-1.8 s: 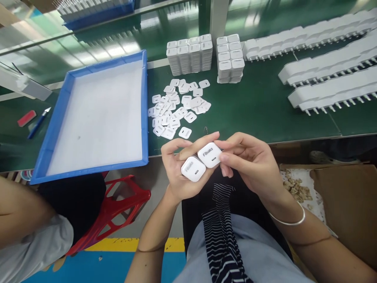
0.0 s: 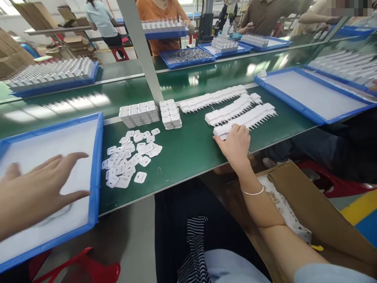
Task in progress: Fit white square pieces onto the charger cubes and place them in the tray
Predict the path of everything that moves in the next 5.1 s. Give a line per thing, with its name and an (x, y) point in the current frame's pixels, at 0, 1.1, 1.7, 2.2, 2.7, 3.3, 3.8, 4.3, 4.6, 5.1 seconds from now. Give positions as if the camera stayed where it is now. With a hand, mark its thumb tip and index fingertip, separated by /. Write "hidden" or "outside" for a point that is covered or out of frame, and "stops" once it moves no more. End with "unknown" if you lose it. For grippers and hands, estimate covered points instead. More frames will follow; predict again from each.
pair of white charger cubes: (225, 131) (136, 235) (146, 235) (137, 213) (153, 192) (165, 194) (159, 196) (156, 202) (157, 206) (159, 208)
white square cover piece: hidden hidden (156, 156) (155, 152) (164, 169) (173, 179) (167, 168) (171, 172) (165, 192) (162, 199)
white square cover piece: hidden hidden hidden hidden hidden hidden (158, 178) (152, 183) (153, 185) (155, 187)
right hand: (217, 136)/(231, 129) (153, 156)/(160, 151) (159, 163)/(160, 155) (156, 161)/(158, 154) (167, 173)/(154, 164) (166, 177)/(165, 178) (169, 170)/(170, 165) (177, 174)/(177, 180) (166, 198)/(162, 181) (162, 205)/(159, 193)

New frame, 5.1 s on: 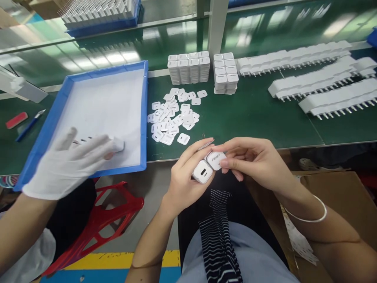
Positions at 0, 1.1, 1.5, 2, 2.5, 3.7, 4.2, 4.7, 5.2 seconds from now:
pair of white charger cubes: (208, 167) (202, 165) (201, 168) (192, 173) (196, 169) (204, 163) (205, 164) (203, 164) (193, 168)
white square cover piece: (217, 160) (209, 159) (209, 162) (200, 170) (204, 163) (209, 151) (209, 155) (209, 157) (201, 162)
white square cover piece: (206, 145) (203, 145) (201, 147) (200, 153) (213, 147) (201, 167) (203, 168) (197, 168) (184, 171)
left hand: (215, 167)/(219, 150) (215, 167)/(215, 148) (213, 172)/(213, 152) (208, 189)/(205, 160) (211, 175)/(206, 152) (216, 165)/(215, 145) (215, 165)/(217, 147) (213, 165)/(213, 148) (210, 177)/(204, 152)
right hand: (218, 165)/(213, 153) (209, 166)/(219, 146) (215, 156)/(218, 138) (203, 155)/(201, 153) (221, 148)/(218, 150) (207, 166)/(205, 157) (209, 167)/(215, 153) (202, 167)/(209, 145) (207, 161)/(205, 147)

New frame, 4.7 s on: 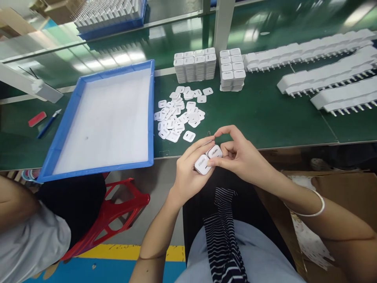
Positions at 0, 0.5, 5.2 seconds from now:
pair of white charger cubes: (209, 160) (198, 164) hidden
white square cover piece: (215, 153) (206, 158) hidden
white square cover piece: (203, 164) (190, 167) hidden
left hand: (218, 161)/(219, 144) (215, 173)/(210, 148) unknown
right hand: (208, 163)/(215, 141) (213, 157)/(210, 143) (252, 140)/(240, 141)

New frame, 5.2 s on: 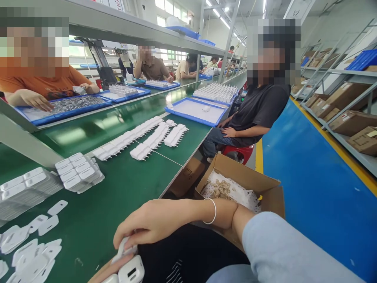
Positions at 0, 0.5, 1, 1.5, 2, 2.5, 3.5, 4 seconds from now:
pair of white charger cubes: hidden hidden (157, 249) (172, 251) (173, 269) (172, 274) outside outside
white square cover piece: (124, 249) (151, 212) (167, 204) (182, 224) (177, 251) (175, 255) (171, 264) outside
right hand: (126, 244)/(120, 253) (151, 220)/(149, 207) (166, 218)/(169, 198) (185, 223)/(183, 214) (181, 250)/(179, 239) (177, 255)/(176, 241) (171, 269)/(171, 249) outside/(156, 274)

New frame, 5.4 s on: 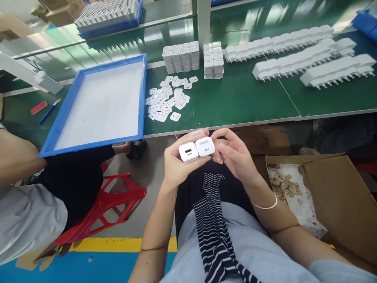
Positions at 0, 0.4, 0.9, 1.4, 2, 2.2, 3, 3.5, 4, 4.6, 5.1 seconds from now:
pair of white charger cubes: (197, 149) (200, 149) (195, 149) (206, 154) (201, 146) (200, 150) (200, 152) (202, 152) (206, 152) (204, 153) (194, 150)
white square cover piece: (205, 146) (209, 145) (204, 146) (214, 152) hidden hidden hidden hidden hidden (213, 148) (200, 144)
white square cover piece: hidden (198, 132) (201, 129) (213, 133) (208, 144) (205, 149) (203, 151) (205, 152) (205, 152) (196, 158) (190, 153)
left hand: (213, 160)/(206, 137) (215, 159)/(210, 134) (213, 165)/(206, 136) (215, 164)/(214, 145) (214, 148)/(213, 129) (214, 149)/(215, 132) (215, 148)/(218, 135) (216, 148)/(218, 136) (217, 149)/(221, 134) (220, 157)/(218, 139) (203, 151)/(204, 138)
right hand: (217, 145)/(214, 141) (217, 130)/(214, 123) (205, 133)/(201, 127) (208, 138)/(202, 141) (208, 150)/(213, 146) (206, 151)/(210, 148) (204, 154)/(206, 150) (205, 152)/(208, 146) (205, 152)/(221, 128) (202, 163)/(212, 131) (188, 158)/(195, 133)

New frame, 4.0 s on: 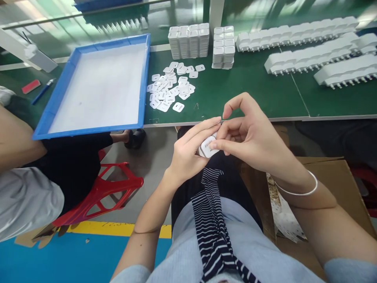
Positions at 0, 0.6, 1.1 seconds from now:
pair of white charger cubes: (209, 146) (208, 147) (196, 143)
white square cover piece: hidden (218, 142) (202, 137)
white square cover piece: (209, 146) (199, 151) (191, 147)
left hand: (220, 144)/(227, 127) (224, 152)/(224, 133) (205, 145)/(207, 132)
right hand: (208, 146)/(228, 121) (206, 157)/(218, 124) (190, 152)/(198, 126)

